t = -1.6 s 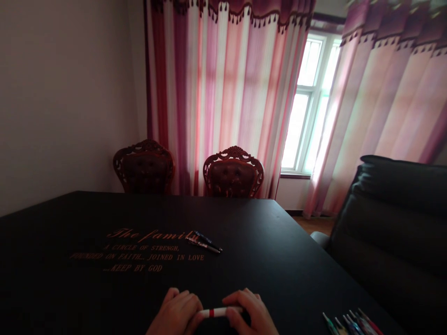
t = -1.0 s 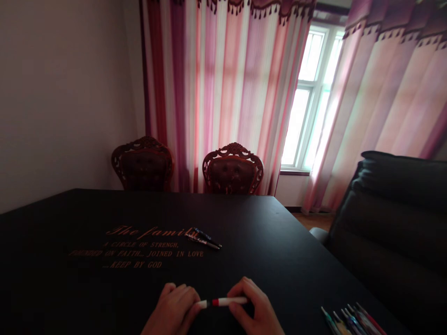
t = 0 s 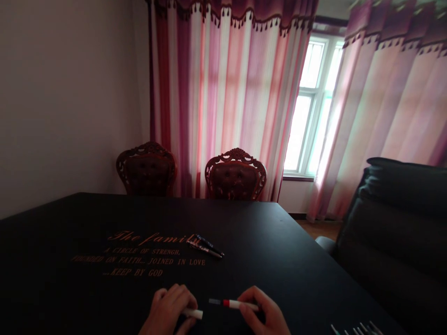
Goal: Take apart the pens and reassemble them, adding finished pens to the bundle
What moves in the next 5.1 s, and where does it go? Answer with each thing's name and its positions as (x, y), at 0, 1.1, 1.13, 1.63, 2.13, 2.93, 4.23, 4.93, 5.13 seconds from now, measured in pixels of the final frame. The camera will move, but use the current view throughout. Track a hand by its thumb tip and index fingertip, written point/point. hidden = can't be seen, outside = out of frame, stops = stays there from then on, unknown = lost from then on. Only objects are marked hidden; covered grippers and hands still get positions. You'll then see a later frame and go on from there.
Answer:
white pen barrel with red ends: (239, 305) (240, 305) (240, 305) (241, 300) (249, 286) (245, 290) (253, 297) (250, 292) (239, 300)
white upper pen tube: (193, 313) (193, 307) (193, 306) (186, 300) (180, 294) stops
dark pen refill with gray end: (218, 301) (219, 304) (219, 304) (221, 296) (233, 278) (227, 284) (220, 298) (222, 311) (221, 316)
small white pen click mechanism: hidden (205, 309) (205, 307) (196, 317) stops
small metal pen spring: hidden hidden hidden hidden hidden hidden (232, 296) (225, 256) (225, 256)
left hand: (190, 320)/(195, 318) (181, 304)/(196, 306) (182, 303)/(195, 305) (203, 324)/(209, 329) outside (205, 317)/(206, 324) (196, 302)/(197, 308) (200, 317)/(204, 319) (202, 316)/(206, 314)
right hand: (239, 304)/(239, 311) (242, 301)/(243, 312) (243, 301)/(243, 312) (245, 297)/(244, 308) (256, 284)/(253, 295) (251, 288)/(248, 299) (254, 293)/(255, 299) (255, 298)/(250, 297) (247, 297)/(245, 292)

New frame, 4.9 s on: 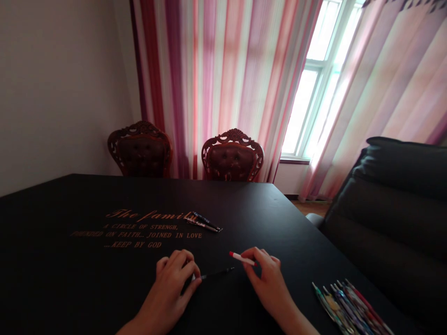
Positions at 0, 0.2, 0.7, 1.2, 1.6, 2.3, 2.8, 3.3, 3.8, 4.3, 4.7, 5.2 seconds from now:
white pen barrel with red ends: (242, 259) (232, 265) (237, 257) (234, 259) (231, 262) (236, 254) (234, 267) (243, 272) stops
white upper pen tube: (177, 261) (177, 261) (177, 261) (179, 260) (179, 260) (186, 271) (189, 268) (196, 269) (204, 283) (182, 264) (187, 261) (191, 261)
dark pen refill with gray end: (217, 274) (215, 277) (212, 277) (212, 277) (211, 268) (208, 264) stops
small white pen click mechanism: (193, 279) (193, 279) (193, 279) (193, 279) (193, 279) (196, 276) (202, 270) (219, 262) (212, 278) hidden hidden hidden
small metal pen spring: (220, 230) (220, 230) (220, 232) (219, 266) (221, 262) (225, 255) hidden hidden hidden hidden hidden hidden
left hand: (196, 279)/(200, 280) (198, 278)/(202, 277) (171, 251)/(178, 247) (177, 252)/(181, 256) (183, 257)/(182, 261) (196, 276)/(188, 285) (201, 271)/(195, 280) (200, 273)/(205, 277) (209, 287)/(212, 289) (187, 252)/(191, 254) (191, 255)/(194, 262) (196, 260)/(195, 267)
right hand: (247, 263)/(242, 263) (240, 262)/(238, 259) (226, 232)/(222, 232) (231, 263)/(224, 259) (234, 261)/(225, 258) (238, 255)/(234, 250) (232, 259)/(227, 260) (228, 263)/(225, 266) (221, 276)/(215, 276) (207, 284)/(197, 268) (202, 288)/(196, 288) (208, 280)/(204, 284)

